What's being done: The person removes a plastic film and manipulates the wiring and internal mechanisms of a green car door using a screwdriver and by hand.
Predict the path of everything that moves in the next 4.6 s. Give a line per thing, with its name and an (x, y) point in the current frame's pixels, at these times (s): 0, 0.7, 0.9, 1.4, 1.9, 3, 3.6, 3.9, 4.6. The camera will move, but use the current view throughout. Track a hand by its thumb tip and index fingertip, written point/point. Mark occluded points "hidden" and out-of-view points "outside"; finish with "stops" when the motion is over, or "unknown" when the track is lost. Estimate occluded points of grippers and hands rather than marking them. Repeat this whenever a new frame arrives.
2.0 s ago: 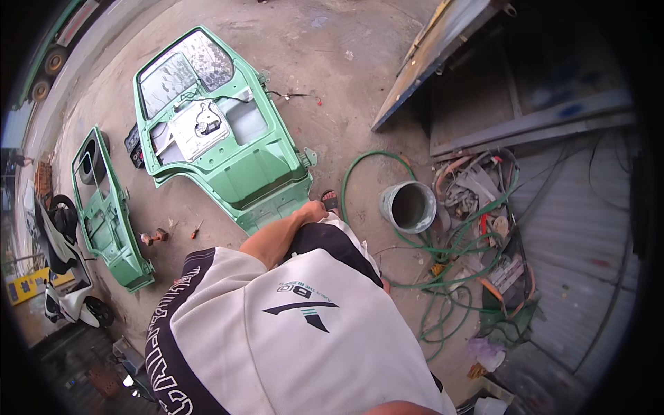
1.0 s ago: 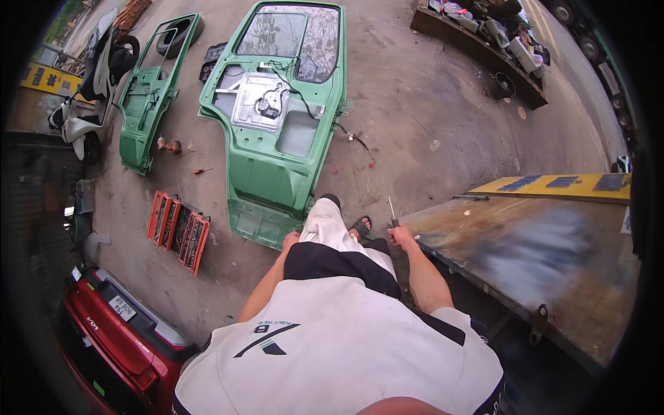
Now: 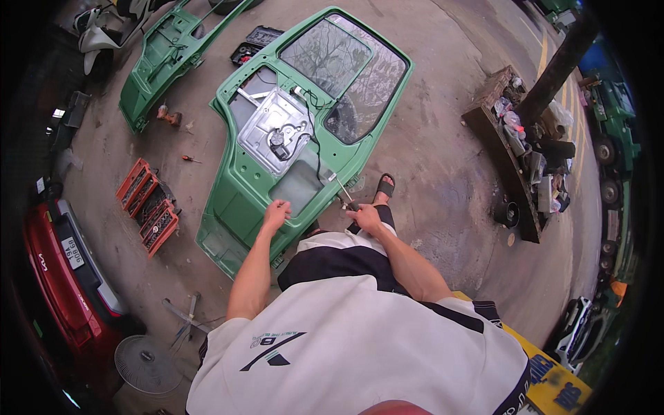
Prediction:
orange and black screwdriver: (351, 202) (391, 150) (368, 159) (340, 169) (331, 167) (335, 163) (333, 164) stops
translucent plastic film: (298, 185) (298, 185) (298, 185) (298, 185) (303, 183) (299, 177) (307, 165) (307, 165) (304, 170)
left hand: (291, 202)/(292, 205) (361, 202)/(361, 206) (354, 189)/(354, 192) (324, 183)/(318, 185) (327, 183)/(326, 184) (323, 173)/(320, 175) (297, 177)/(292, 176) (321, 190)/(311, 189) (322, 193)/(322, 186)
right hand: (350, 214)/(357, 217) (389, 158)/(393, 161) (367, 168)/(371, 170) (340, 176)/(343, 178) (330, 173)/(330, 174) (332, 167)/(331, 170) (330, 168)/(329, 171) stops

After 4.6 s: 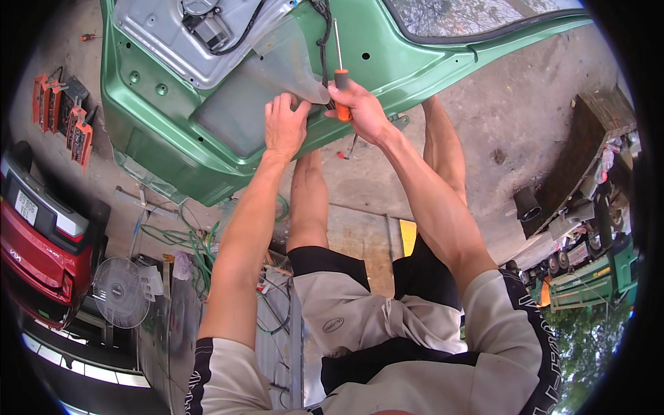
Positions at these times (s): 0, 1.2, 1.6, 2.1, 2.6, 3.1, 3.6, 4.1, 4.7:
orange and black screwdriver: (340, 72) (348, 71) (354, 72) (340, 42) (338, 90) (335, 100) (339, 104) (328, 124) (337, 129)
translucent plastic film: (257, 93) (259, 88) (285, 85) (382, 132) (218, 270) (218, 280) (185, 183) stops
black wiring harness: (326, 19) (325, 21) (251, 31) (322, 7) stops
left hand: (303, 116)/(307, 103) (280, 118)/(275, 114) (292, 136)/(279, 132) (391, 250)/(375, 233) (225, 310)/(219, 307) (210, 295)/(209, 304) (167, 172)/(160, 165) (276, 192)/(268, 190) (279, 139)/(276, 145)
right hand: (331, 85)/(323, 83) (337, 81)/(326, 83) (340, 79)/(333, 87) (333, 88)/(319, 99) (330, 99)/(326, 111) (329, 108)/(327, 120) (332, 112)/(329, 122) (323, 137)/(320, 137) (336, 138)/(339, 142)

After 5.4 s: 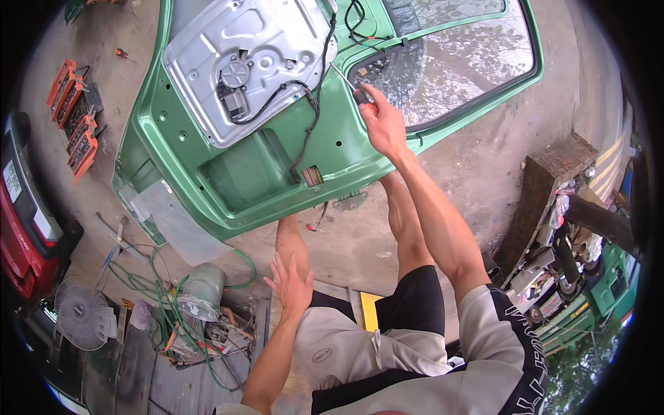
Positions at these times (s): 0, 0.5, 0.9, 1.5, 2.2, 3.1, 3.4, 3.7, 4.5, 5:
orange and black screwdriver: (356, 92) (358, 62) (356, 60) (356, 58) (340, 30) (334, 24) (333, 19) (336, 19) (351, 28) (353, 36)
left hand: (311, 275)/(292, 255) (303, 269)/(281, 256) (300, 267)/(282, 258) (297, 267)/(279, 258) (296, 265)/(281, 258) (270, 260)/(264, 259) (285, 253)/(274, 253) (287, 250)/(276, 253) (294, 251)/(284, 254) (298, 252)/(289, 256)
right hand: (366, 106)/(365, 91) (367, 70)/(364, 61) (362, 68)/(362, 58) (365, 63)/(364, 56) (347, 29)/(355, 30) (344, 29)/(349, 28) (329, 16)/(333, 9) (338, 20)/(348, 14) (347, 22)/(362, 14) (354, 32)/(361, 41)

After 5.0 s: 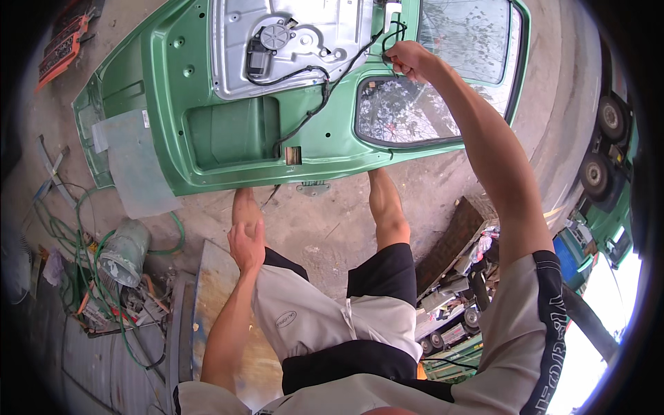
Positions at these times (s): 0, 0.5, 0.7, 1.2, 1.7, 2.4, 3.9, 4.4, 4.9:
right hand: (390, 55)/(391, 63) (391, 54)/(398, 63) (402, 55)/(403, 55) (386, 48)/(395, 56) (397, 64)/(400, 63) (390, 60)/(395, 64) (359, 48)/(380, 58) (385, 54)/(392, 60) (388, 61)/(394, 67)

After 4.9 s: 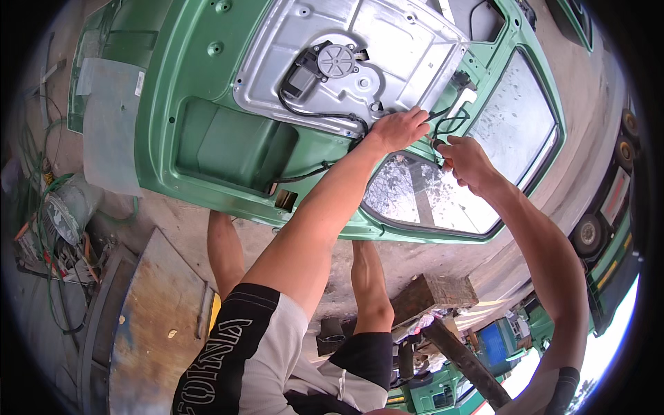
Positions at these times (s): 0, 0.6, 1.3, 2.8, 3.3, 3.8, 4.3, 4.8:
orange and black screwdriver: (438, 146) (440, 137) (439, 145) (455, 151) (443, 147) (444, 148) (443, 144) (430, 136)
right hand: (439, 152)/(439, 159) (448, 149)/(452, 146) (447, 154)/(450, 166) (466, 160)/(465, 161) (457, 161)/(452, 158) (457, 160)/(450, 152) (455, 152)/(453, 153) (447, 156)/(447, 154)

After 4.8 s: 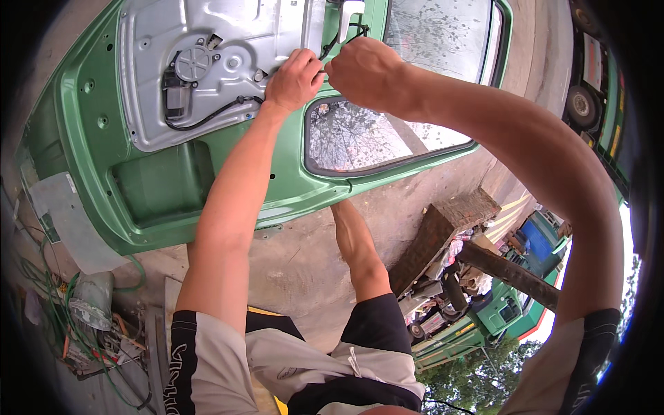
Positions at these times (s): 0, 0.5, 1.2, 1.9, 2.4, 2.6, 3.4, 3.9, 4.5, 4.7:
orange and black screwdriver: (329, 71) (339, 76) (337, 73) (334, 76) (337, 75) (334, 72) (339, 67) (339, 65) (334, 71) (346, 66)
right hand: (359, 82)/(359, 79) (348, 77)/(367, 68) (347, 80)/(351, 64) (350, 79)/(352, 65) (358, 79)/(360, 72) (359, 70)/(360, 62) (347, 66)/(350, 52) (363, 63)/(364, 58) (354, 71)/(356, 66) (369, 62)/(369, 59)

